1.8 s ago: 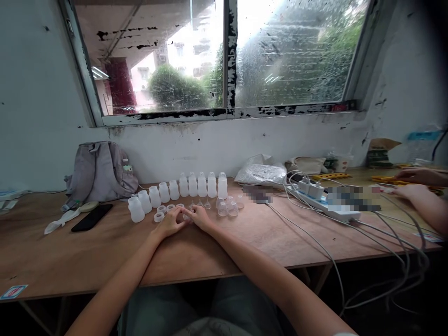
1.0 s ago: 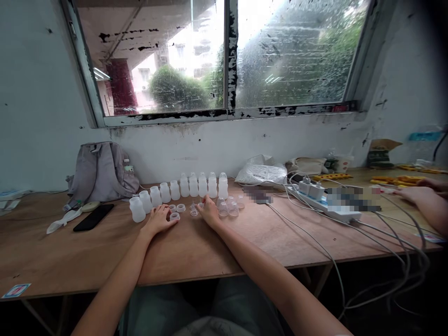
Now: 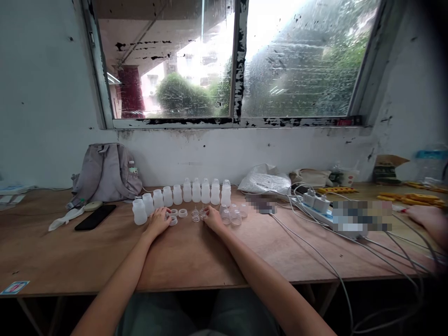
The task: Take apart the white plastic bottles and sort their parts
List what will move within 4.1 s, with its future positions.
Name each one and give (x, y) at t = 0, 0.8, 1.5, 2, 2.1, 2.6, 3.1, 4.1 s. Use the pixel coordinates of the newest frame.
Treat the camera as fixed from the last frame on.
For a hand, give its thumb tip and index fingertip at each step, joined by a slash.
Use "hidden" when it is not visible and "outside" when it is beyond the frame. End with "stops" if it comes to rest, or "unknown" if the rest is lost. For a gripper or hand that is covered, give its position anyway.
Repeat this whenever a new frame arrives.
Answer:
white plastic bottle body: (188, 192) (188, 192) (188, 195) (197, 211) (198, 212) (200, 221) (193, 234) (191, 233)
clear dome cap: (187, 182) (187, 182) (183, 180) (199, 200) (201, 200) (204, 200) (225, 189) (237, 219)
left hand: (170, 217)/(171, 214) (186, 189)/(186, 180) (188, 183)/(184, 177) (203, 216)/(196, 205) (206, 221)/(200, 211) (205, 216)/(207, 219) (203, 229)/(200, 224) (200, 230)/(195, 222)
right hand: (206, 218)/(204, 212) (208, 214)/(204, 211) (209, 210)/(206, 206) (207, 199)/(202, 198) (200, 200)/(200, 196) (201, 193)/(201, 194) (217, 188)/(222, 184) (232, 212)/(231, 207)

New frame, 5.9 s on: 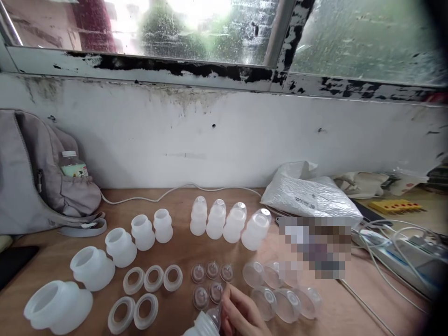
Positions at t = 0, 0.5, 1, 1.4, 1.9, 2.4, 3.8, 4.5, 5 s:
white plastic bottle body: outside outside outside outside outside (185, 286) (179, 230) stops
white screw ring: (206, 325) outside outside outside outside outside outside outside outside
clear silicone nipple: (215, 315) (223, 335) outside outside outside outside outside outside outside
right hand: (225, 297)/(226, 314) (222, 317)/outside outside (226, 335)/outside outside outside outside outside outside

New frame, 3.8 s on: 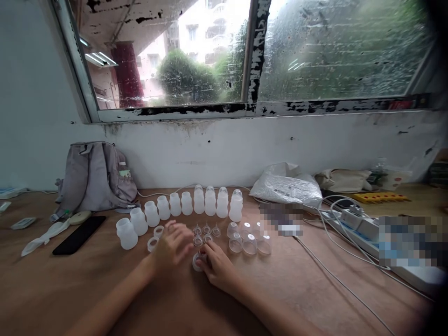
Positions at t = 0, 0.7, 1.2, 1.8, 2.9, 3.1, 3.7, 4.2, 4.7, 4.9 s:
white screw ring: (199, 263) (196, 259) (197, 263) (197, 263) (196, 267) (188, 260) (176, 244) stops
clear silicone nipple: (201, 259) (200, 255) (200, 259) (200, 257) (212, 241) (209, 249) (206, 259) (209, 250) (217, 245) (216, 244)
left hand: (191, 244)/(194, 236) (194, 272)/(201, 260) (192, 272)/(197, 265) (191, 270)/(194, 268) (192, 280)/(198, 271) (187, 270)/(188, 265) (179, 250)/(178, 244) (176, 249)/(175, 231) stops
right hand: (201, 261)/(200, 258) (204, 252)/(195, 247) (206, 251)/(197, 254) (205, 249)/(201, 250) (216, 237)/(215, 237) (215, 239)/(214, 240) (208, 262)/(201, 260) (212, 253)/(207, 257) (222, 240)/(217, 242) (221, 239)/(217, 240)

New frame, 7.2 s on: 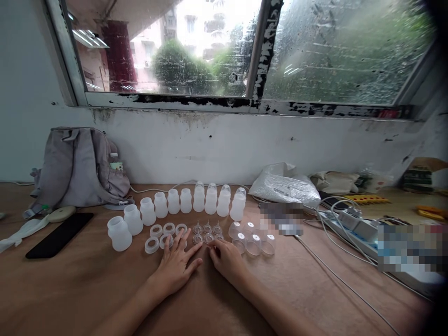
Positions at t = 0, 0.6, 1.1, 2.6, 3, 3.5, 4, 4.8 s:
white plastic bottle body: (199, 200) (199, 200) (199, 200) (197, 251) (201, 291) (202, 304) (181, 314) (199, 257)
clear dome cap: (199, 188) (199, 188) (199, 188) (216, 239) (227, 284) (240, 306) (251, 249) (270, 221)
white screw ring: hidden hidden hidden (209, 243) (215, 286) (222, 304) (210, 289) (205, 237)
clear silicone nipple: hidden hidden hidden hidden hidden (235, 301) (221, 279) (209, 228)
right hand: (214, 247)/(209, 249) (223, 248)/(221, 254) (223, 247)/(220, 251) (215, 238)/(211, 229) (225, 286)/(217, 270) (239, 314)/(228, 290) (269, 267)/(260, 252) (264, 218)/(261, 210)

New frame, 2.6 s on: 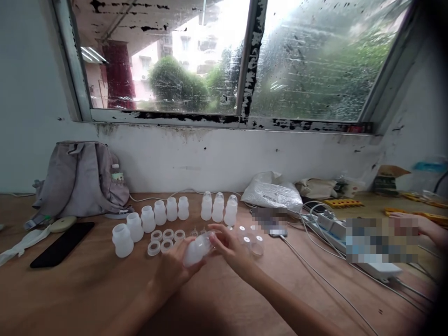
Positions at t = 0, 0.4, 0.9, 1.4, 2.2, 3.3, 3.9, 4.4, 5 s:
white plastic bottle body: (195, 252) (199, 286) (200, 293) (183, 302) (196, 259) (186, 268) (187, 272) (188, 275) (188, 268)
clear dome cap: (211, 240) (221, 278) (230, 290) (240, 247) (258, 225) hidden hidden hidden hidden
white screw ring: (205, 244) (211, 280) (216, 291) (206, 279) (202, 240) (196, 243) (199, 247) (202, 248) (202, 232)
clear silicone nipple: hidden hidden (225, 287) (215, 271) (205, 232) (199, 237) (202, 238) (204, 241) (206, 227)
left hand: (202, 262)/(196, 239) (201, 295)/(203, 274) (211, 319)/(211, 294) (205, 292)/(205, 294) (206, 250)/(203, 249) (187, 274)/(195, 274) (186, 277)/(199, 271) (190, 278)/(201, 274) (190, 240)/(205, 249)
right hand: (210, 238)/(206, 232) (219, 278)/(212, 267) (230, 298)/(221, 279) (255, 261)/(247, 249) (252, 221)/(250, 215) (194, 247)/(194, 243) (204, 228)/(206, 233) (204, 231)/(213, 239) (207, 223)/(209, 224)

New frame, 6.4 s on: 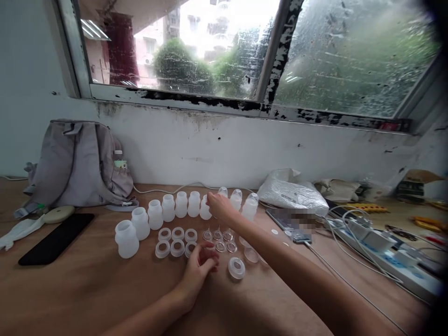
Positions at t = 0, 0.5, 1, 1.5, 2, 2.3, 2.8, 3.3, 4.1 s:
capped white plastic bottle: (222, 195) (222, 195) (222, 195) (222, 195) (222, 195) (222, 195) (222, 195) (222, 195) (220, 231)
white screw ring: (237, 268) (237, 268) (221, 272) (209, 304) (212, 295) (209, 302) (166, 274) (161, 272) (164, 281)
clear silicone nipple: (237, 265) (237, 265) (223, 268) (212, 301) (218, 291) (214, 302) (218, 263) stops
left hand: (218, 257)/(214, 247) (217, 254)/(216, 252) (222, 285)/(220, 250) (218, 318)/(220, 290) (205, 320)/(207, 278) (208, 315)/(213, 282) (166, 279)/(164, 277) (160, 272)/(167, 254) (217, 264)/(210, 232)
right hand: (209, 203)/(209, 202) (216, 218)/(220, 217) (224, 267)/(221, 267) (217, 311)/(211, 309) (226, 298)/(215, 291) (222, 302)/(211, 294) (222, 265)/(216, 252) (222, 253)/(217, 244) (244, 235)/(245, 219)

